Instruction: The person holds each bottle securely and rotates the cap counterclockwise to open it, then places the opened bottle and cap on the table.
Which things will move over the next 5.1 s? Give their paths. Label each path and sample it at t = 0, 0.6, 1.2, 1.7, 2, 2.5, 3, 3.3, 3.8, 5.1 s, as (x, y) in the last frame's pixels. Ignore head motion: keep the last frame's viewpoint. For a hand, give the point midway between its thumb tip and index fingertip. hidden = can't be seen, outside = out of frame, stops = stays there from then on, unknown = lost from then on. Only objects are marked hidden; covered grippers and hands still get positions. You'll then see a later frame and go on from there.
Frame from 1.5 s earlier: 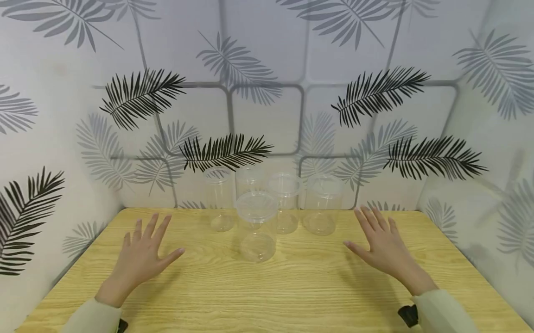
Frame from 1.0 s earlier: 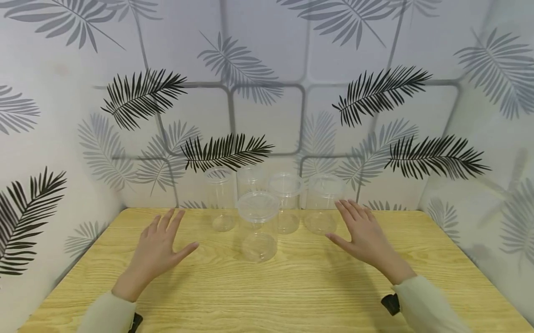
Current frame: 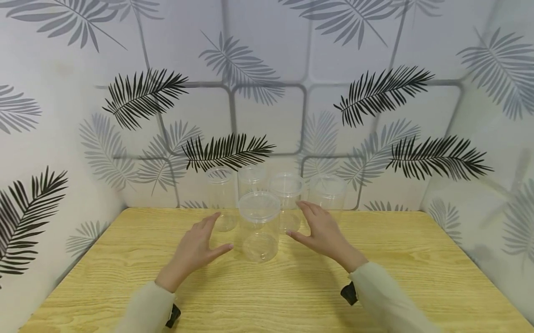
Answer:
wide clear plastic jar: (259, 231) (259, 231) (260, 232) (261, 232) (261, 233) (261, 235) (263, 242) (264, 245) stops
wide translucent screw lid: (259, 205) (259, 205) (259, 206) (260, 206) (260, 206) (260, 207) (263, 213) (264, 216) stops
left hand: (231, 223) (246, 219) (255, 218) (257, 219) (257, 219) (257, 220) (260, 225) stops
right hand: (291, 212) (277, 205) (270, 204) (270, 204) (270, 204) (271, 204) (270, 209) (271, 212) stops

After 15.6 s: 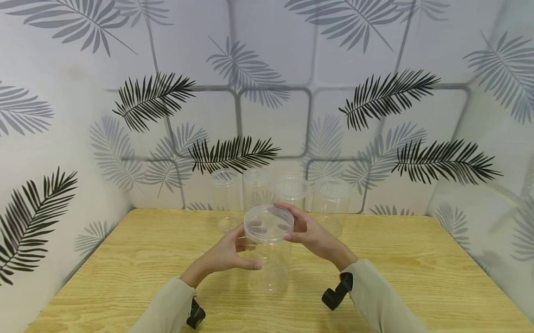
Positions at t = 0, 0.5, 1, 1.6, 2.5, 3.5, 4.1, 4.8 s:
wide clear plastic jar: (269, 255) (269, 255) (265, 256) (243, 248) (193, 231) (167, 220) stops
wide translucent screw lid: (269, 223) (269, 223) (279, 211) (312, 210) (367, 215) (398, 230) (394, 239) (392, 246)
left hand: (264, 235) (264, 235) (261, 235) (239, 230) (194, 222) (173, 217) (172, 213) (168, 211)
right hand: (277, 215) (279, 213) (287, 205) (316, 204) (366, 206) (385, 217) (373, 227) (372, 233)

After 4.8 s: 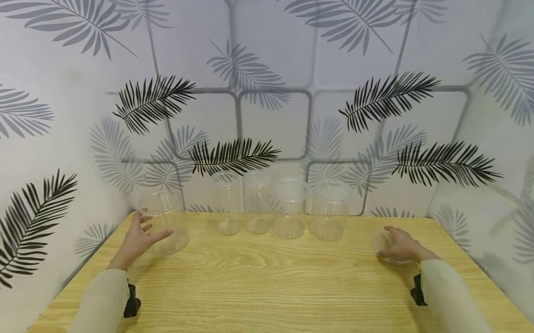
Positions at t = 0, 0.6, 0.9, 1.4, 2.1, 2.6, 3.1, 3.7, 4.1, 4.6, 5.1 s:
left hand: (168, 214) (164, 211) (161, 206) (161, 197) (188, 191) (211, 193) (222, 196) (223, 197) (224, 199) stops
right hand: (373, 235) (370, 224) (369, 211) (365, 192) (330, 182) (293, 187) (266, 190) (251, 180) (242, 177) (239, 178) (237, 180)

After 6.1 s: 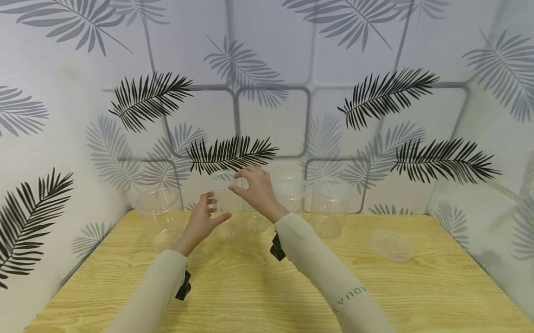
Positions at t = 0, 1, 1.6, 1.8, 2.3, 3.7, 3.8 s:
narrow clear plastic jar with lid: (225, 205) (253, 224) (269, 231) (270, 232) (274, 235) (278, 242) (278, 242)
left hand: (227, 199) (250, 217) (266, 223) (270, 224) (274, 225) (276, 232) (277, 232)
right hand: (236, 181) (256, 191) (272, 197) (273, 198) (278, 201) (282, 207) (283, 206)

